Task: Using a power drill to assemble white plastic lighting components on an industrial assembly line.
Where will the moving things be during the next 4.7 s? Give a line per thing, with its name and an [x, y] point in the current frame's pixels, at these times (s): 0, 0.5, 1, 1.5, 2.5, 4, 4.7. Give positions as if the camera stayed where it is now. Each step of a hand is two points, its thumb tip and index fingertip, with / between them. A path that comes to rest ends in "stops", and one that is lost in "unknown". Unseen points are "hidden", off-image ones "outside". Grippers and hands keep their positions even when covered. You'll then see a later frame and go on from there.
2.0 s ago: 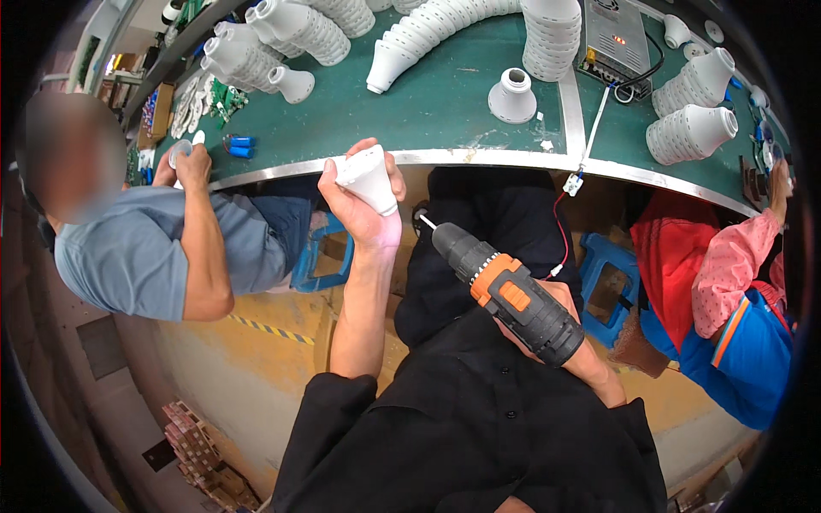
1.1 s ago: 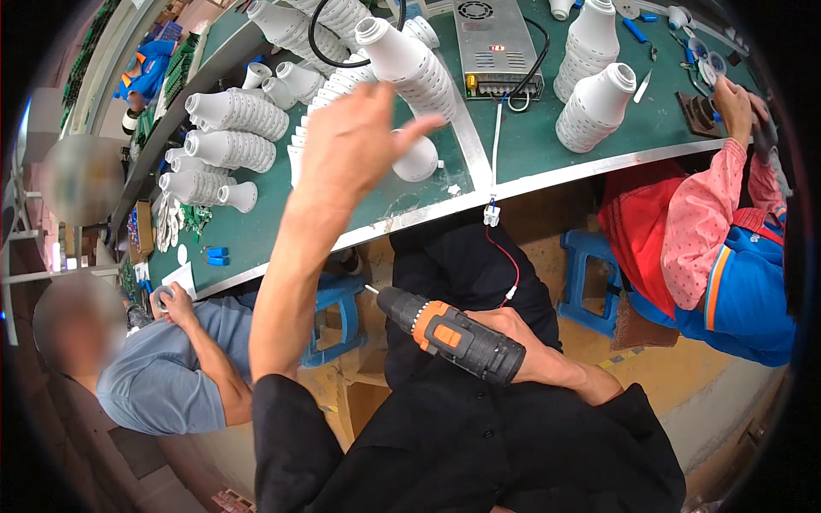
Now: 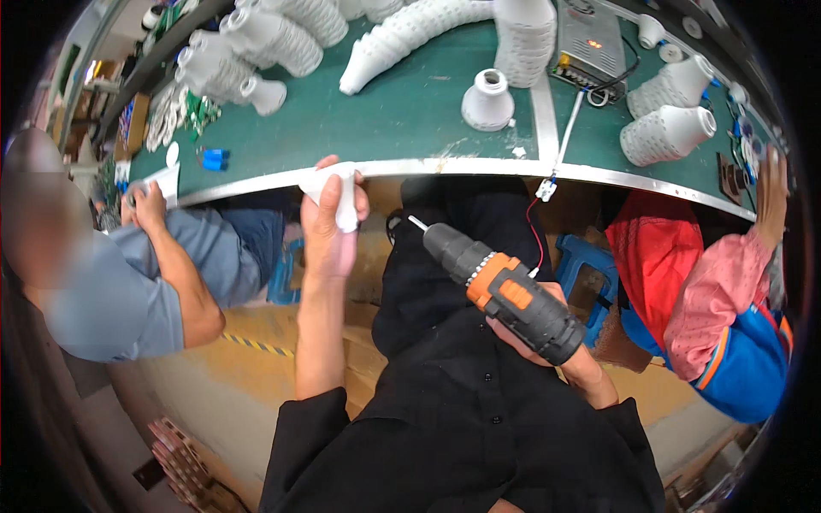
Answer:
white plastic bulb housing: [333, 194] [374, 226] [375, 224] [376, 223] [377, 223] hidden [379, 224]
left hand: [335, 179]/[339, 155] [338, 206]/[382, 194] [339, 210]/[380, 188] [343, 211]/[381, 188] [349, 214]/[380, 189] unknown
right hand: [494, 323]/[496, 306] [493, 335]/[489, 315] [489, 334]/[482, 312] [489, 334]/[484, 314] [490, 333]/[490, 311] [491, 335]/[482, 315] [490, 334]/[481, 311]

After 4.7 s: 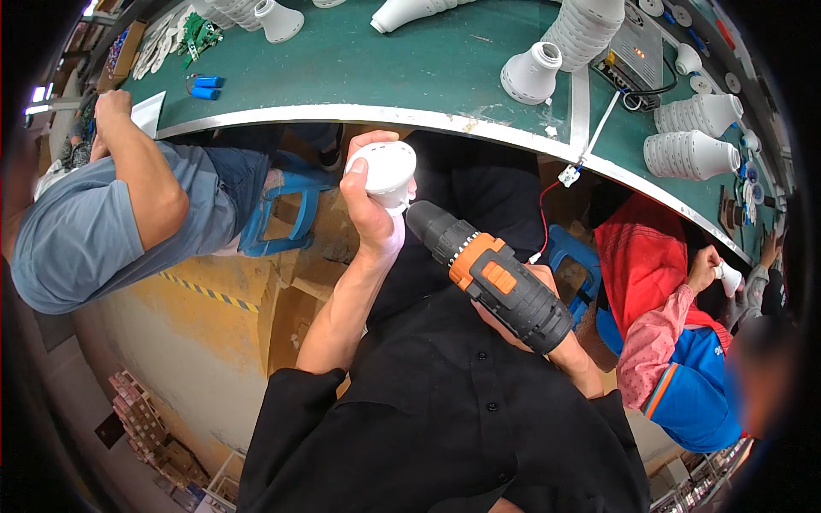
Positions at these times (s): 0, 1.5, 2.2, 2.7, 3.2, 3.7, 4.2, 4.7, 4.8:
white plastic bulb housing: [386, 173] [387, 175] [381, 170] [379, 169] [384, 172] [383, 171] [377, 168] [364, 163] [363, 161]
left hand: [357, 159]/[393, 136] [356, 161]/[395, 139] [348, 154]/[388, 133] [346, 155]/[385, 133] [353, 158]/[391, 136] [350, 155]/[390, 133] [345, 152]/[388, 130] [328, 147]/[374, 125] [322, 139]/[375, 122]

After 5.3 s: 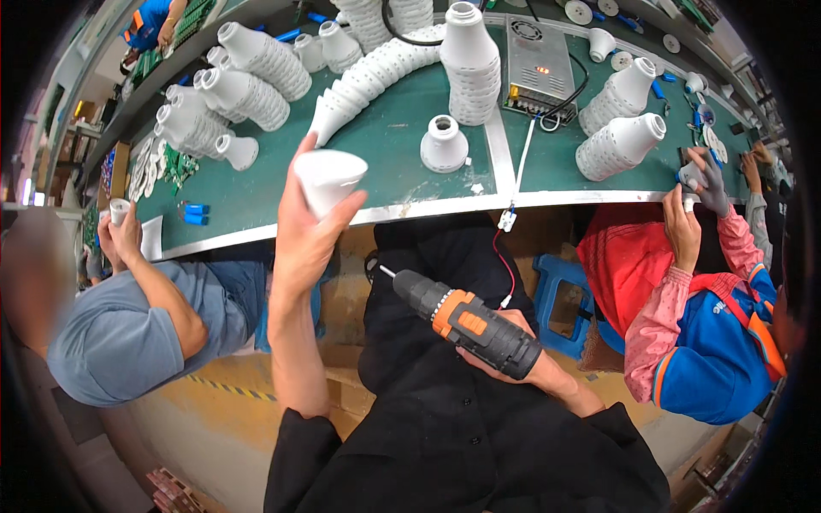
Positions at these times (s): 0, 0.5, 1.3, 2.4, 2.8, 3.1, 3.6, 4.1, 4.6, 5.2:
white plastic bulb housing: [328, 180] [443, 142] stops
white plastic bulb housing: [327, 121] [327, 121] [329, 123] [334, 273] [334, 270] [336, 267] [343, 265] stops
left hand: [358, 190]/[325, 140] [416, 126]/[435, 96] [344, 136]/[320, 99] [296, 249]/[344, 234] [294, 252]/[342, 232] [295, 255]/[338, 232] [301, 256]/[344, 232] stops
right hand: [464, 352]/[465, 334] [460, 352]/[459, 336] [456, 354]/[455, 339] [459, 360]/[451, 342] [457, 361]/[449, 344] [457, 359]/[453, 344] [458, 358]/[458, 340] [461, 361]/[448, 347] [459, 361]/[445, 346] [457, 362]/[442, 343]

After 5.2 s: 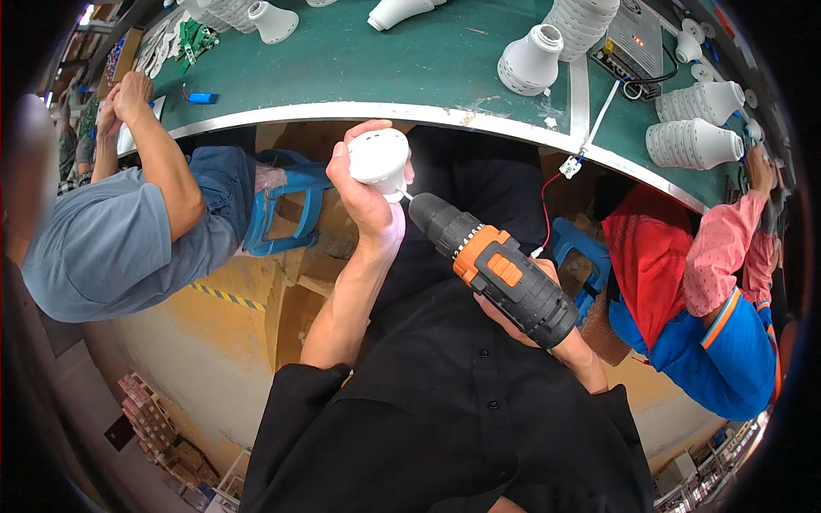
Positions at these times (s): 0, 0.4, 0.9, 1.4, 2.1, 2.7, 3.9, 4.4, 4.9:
black and orange cordless drill: [494, 267] [494, 266] [493, 266] [494, 267] [489, 264] [488, 267] [505, 280] [513, 276] [504, 276]
white plastic bulb housing: [381, 162] [381, 162] [384, 163] [386, 166] [390, 170] [385, 168] [370, 167] [357, 126] hidden
left hand: [337, 146]/[390, 125] [337, 146]/[390, 125] [341, 148]/[391, 127] [342, 151]/[391, 129] [345, 155]/[397, 133] [342, 150]/[396, 132] [330, 145]/[380, 128] [303, 103]/[376, 83] [601, 61]/[564, 35]
right hand: [483, 306]/[476, 282] [482, 304]/[477, 281] [486, 301]/[488, 279] [483, 304]/[476, 279] [478, 303]/[475, 278] [478, 303]/[477, 283] [489, 307]/[490, 289] [498, 304]/[504, 284] [498, 306]/[504, 284]

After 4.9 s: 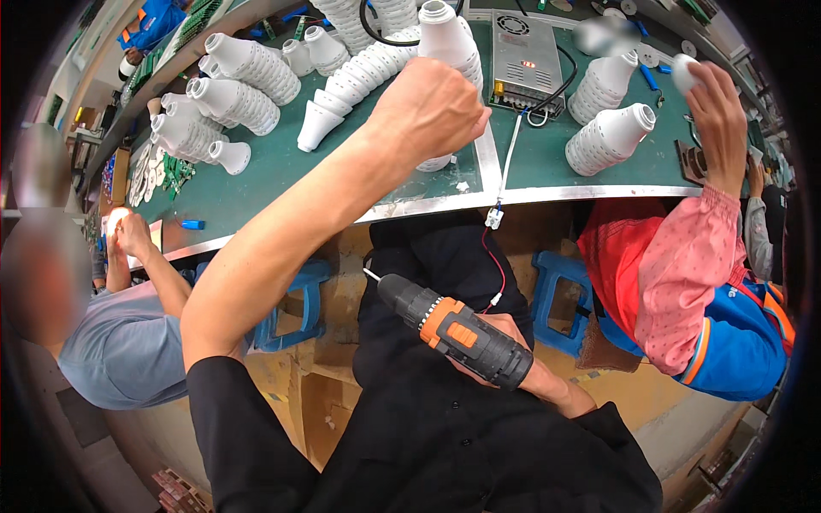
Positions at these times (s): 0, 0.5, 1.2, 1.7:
white plastic bulb housing: [316, 127] [316, 127] [328, 118] [288, 203]
left hand: [482, 113]/[444, 105] [459, 116]/[440, 121] [347, 123]/[315, 95] [301, 217]/[282, 177]

